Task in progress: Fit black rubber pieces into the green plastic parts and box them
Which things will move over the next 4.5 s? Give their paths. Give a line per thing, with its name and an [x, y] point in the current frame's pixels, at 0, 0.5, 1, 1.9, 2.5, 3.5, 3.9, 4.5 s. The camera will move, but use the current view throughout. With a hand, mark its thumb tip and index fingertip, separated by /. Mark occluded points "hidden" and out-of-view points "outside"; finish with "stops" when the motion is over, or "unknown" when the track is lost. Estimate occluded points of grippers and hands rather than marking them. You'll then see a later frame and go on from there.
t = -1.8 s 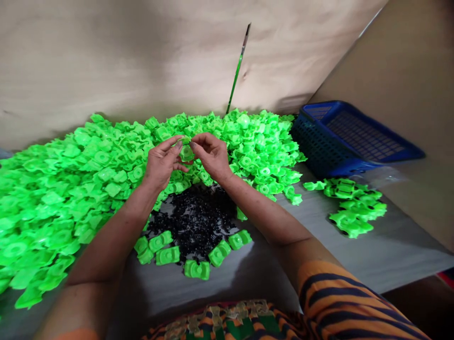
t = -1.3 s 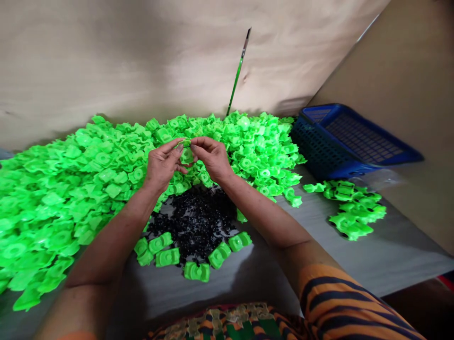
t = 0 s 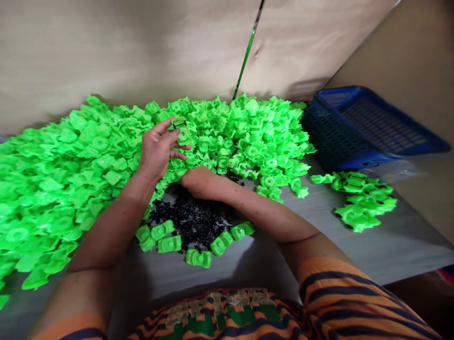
left hand: [182, 126]/[179, 118] [185, 137]/[182, 120] [185, 137]/[181, 120] [183, 137]/[180, 118] [184, 137]/[181, 118] [186, 130]/[182, 123] [188, 133]/[184, 123] [195, 138]/[186, 123]
right hand: [189, 184]/[184, 187] [190, 186]/[185, 188] [189, 191]/[184, 194] [190, 191]/[186, 193] [193, 180]/[186, 189] [199, 142]/[192, 143] stops

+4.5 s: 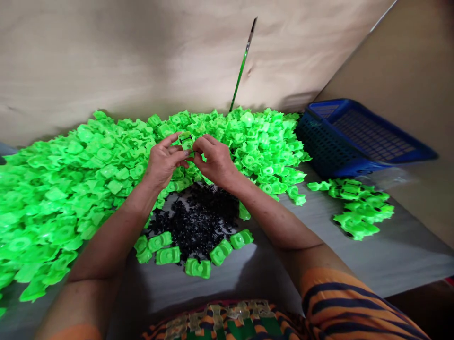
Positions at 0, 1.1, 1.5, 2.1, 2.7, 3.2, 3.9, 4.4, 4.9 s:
green plastic toy car shell: [186, 144] [184, 143] [185, 142] [174, 137] [178, 145] [181, 147] [190, 152] [275, 166] hidden
black wheel axle piece: [184, 137] [181, 134] [182, 135] [171, 130] [176, 138] [180, 139] hidden hidden hidden
black wheel axle piece: [191, 153] [188, 150] [189, 152] [184, 153] [178, 153] [182, 155] hidden hidden hidden
left hand: [194, 149]/[185, 135] [194, 144]/[183, 125] [194, 148]/[184, 130] [179, 142]/[168, 121] [187, 141]/[182, 132] [190, 149]/[186, 137] [199, 163]/[190, 137] [206, 164]/[198, 143] [210, 176]/[209, 169]
right hand: [196, 152]/[193, 155] [189, 147]/[193, 149] [191, 149]/[194, 151] [215, 144]/[212, 147] [215, 162]/[209, 163] [213, 163]/[208, 167] [191, 154]/[192, 159] [271, 167]/[271, 172] unknown

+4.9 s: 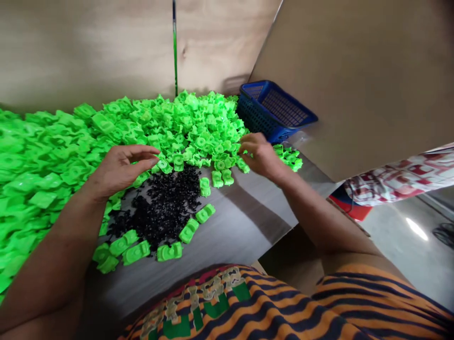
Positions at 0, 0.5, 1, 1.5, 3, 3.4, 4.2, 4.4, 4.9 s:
green plastic toy car shell: hidden hidden [116, 139] [130, 139] stops
left hand: [162, 160]/[161, 155] [161, 158]/[159, 149] [114, 117]/[114, 124] [123, 124]/[125, 121] [124, 133]/[125, 118] [122, 125]/[125, 119] stops

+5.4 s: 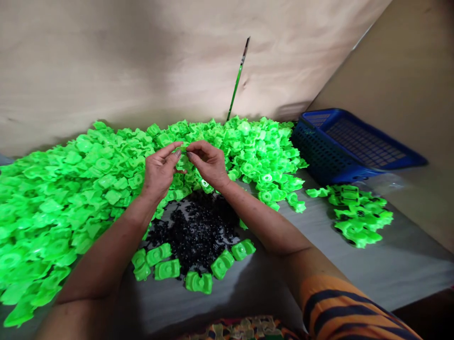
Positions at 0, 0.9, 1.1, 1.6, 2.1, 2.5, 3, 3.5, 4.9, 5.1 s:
green plastic toy car shell: [184, 159] [171, 146] [167, 143] [167, 140] [176, 145] [182, 148] [181, 147] [182, 147] [177, 144] [173, 143]
black wheel axle piece: [184, 152] [168, 139] [164, 136] [164, 134] [172, 137] [178, 140] [178, 140] [179, 140] [174, 136] [170, 137]
black wheel axle piece: hidden hidden hidden hidden hidden [194, 162] [183, 156] [186, 157] [182, 155] [177, 151]
left hand: [185, 150]/[184, 144] [177, 149]/[166, 129] [176, 150]/[162, 126] [179, 146]/[161, 123] [177, 152]/[168, 125] [182, 160]/[176, 129] [184, 159]/[175, 126] [186, 156]/[176, 129] [182, 151]/[173, 129] [177, 144]/[168, 128]
right hand: [185, 152]/[184, 151] [195, 179]/[191, 177] [196, 194]/[191, 191] [190, 192]/[185, 195] [200, 181]/[198, 188] [189, 155]/[199, 160] [181, 148]/[193, 159] [185, 150]/[194, 158] [182, 146]/[189, 152] [189, 163]/[192, 166]

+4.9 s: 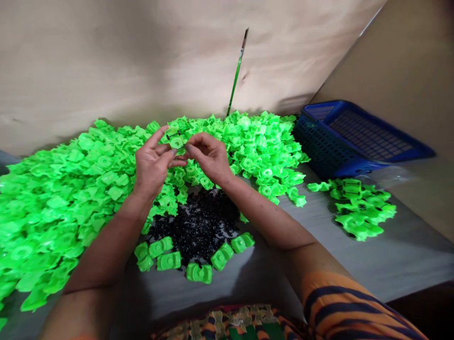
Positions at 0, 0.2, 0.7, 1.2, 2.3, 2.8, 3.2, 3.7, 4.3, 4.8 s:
green plastic toy car shell: [176, 141] [172, 140] [174, 148] [177, 150] [184, 155] [184, 156] [181, 153] [182, 152] [183, 153] [186, 157]
black wheel axle piece: [173, 133] [169, 134] [174, 142] [177, 144] [184, 150] [184, 149] [182, 147] [183, 148] [184, 149] hidden
black wheel axle piece: [181, 151] [176, 148] [175, 156] [178, 157] [183, 162] hidden hidden hidden hidden hidden
small green plastic insert: hidden hidden hidden [191, 158] [200, 153] [192, 155] [187, 154] [184, 153] [183, 154] [186, 158]
left hand: [181, 147]/[172, 126] [176, 141]/[167, 126] [179, 143]/[174, 134] [182, 152]/[178, 136] [183, 159]/[188, 140] [186, 158]/[182, 144] [183, 155]/[180, 140] [182, 155]/[180, 139] [187, 157]/[180, 141] [194, 158]/[174, 148]
right hand: [181, 142]/[188, 149] [189, 160]/[192, 163] [183, 175]/[179, 170] [194, 161]/[193, 157] [191, 129]/[190, 143] [181, 145]/[190, 151] [179, 140]/[188, 149] [177, 140]/[188, 158] [186, 140]/[185, 149] [188, 154]/[183, 158]

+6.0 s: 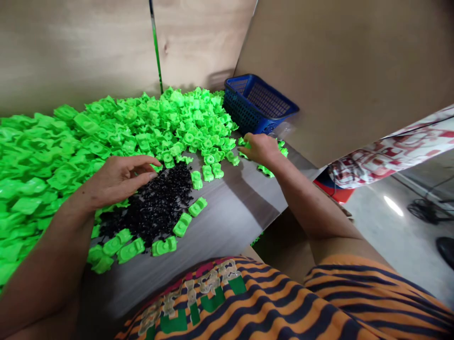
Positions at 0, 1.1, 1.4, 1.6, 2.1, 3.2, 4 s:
green plastic toy car shell: hidden [148, 125] [135, 134] [124, 135] [102, 126] [116, 137] [123, 138]
right hand: [241, 149]/[246, 143] [143, 127]/[146, 118] [125, 125]/[125, 124] [112, 127]/[114, 125] [125, 134]/[118, 125] [151, 176]/[147, 180] [133, 141]/[136, 145]

